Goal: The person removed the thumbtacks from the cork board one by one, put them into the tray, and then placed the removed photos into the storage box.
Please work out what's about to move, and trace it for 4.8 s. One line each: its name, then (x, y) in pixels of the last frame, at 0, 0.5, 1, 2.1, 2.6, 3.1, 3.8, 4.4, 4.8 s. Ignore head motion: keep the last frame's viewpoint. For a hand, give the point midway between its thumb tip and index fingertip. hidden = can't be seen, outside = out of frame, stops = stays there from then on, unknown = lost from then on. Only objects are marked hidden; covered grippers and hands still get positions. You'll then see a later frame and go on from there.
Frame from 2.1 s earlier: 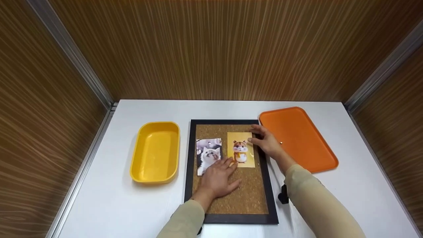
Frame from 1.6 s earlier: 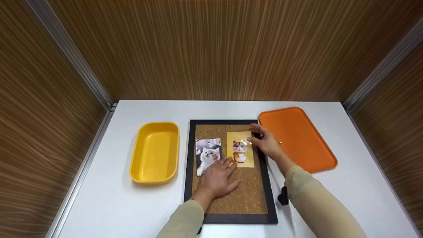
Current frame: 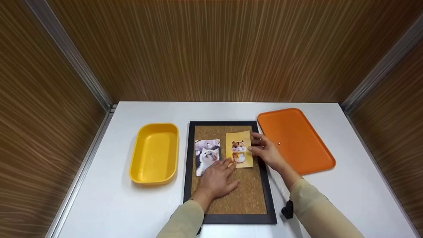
left hand: (241, 170) (241, 170) (241, 170) (241, 170) (241, 169) (241, 169) (241, 175) (221, 161) (207, 154)
right hand: (253, 139) (254, 145) (253, 153) (253, 156) (253, 156) (254, 155) (254, 155) (255, 152) (255, 149)

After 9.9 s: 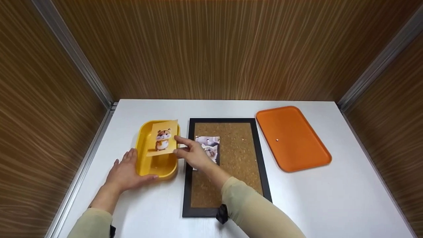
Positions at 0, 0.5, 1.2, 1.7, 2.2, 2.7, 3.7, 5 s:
yellow hamster photo: (163, 138) (160, 141) (157, 140) (157, 141) (158, 142) (158, 144) (160, 144) (158, 150)
right hand: (178, 142) (173, 143) (170, 141) stops

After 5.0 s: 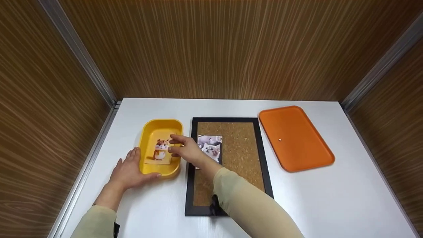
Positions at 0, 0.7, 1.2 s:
right hand: (173, 140) (190, 134) (208, 132)

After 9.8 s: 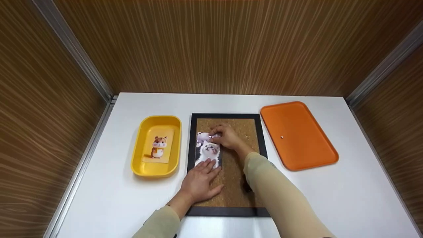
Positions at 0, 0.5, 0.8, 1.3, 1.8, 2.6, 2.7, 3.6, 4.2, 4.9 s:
right hand: (214, 136) (214, 136) (214, 136) (215, 135) (215, 135) (215, 136) (215, 136) (215, 136) (216, 133) (222, 130)

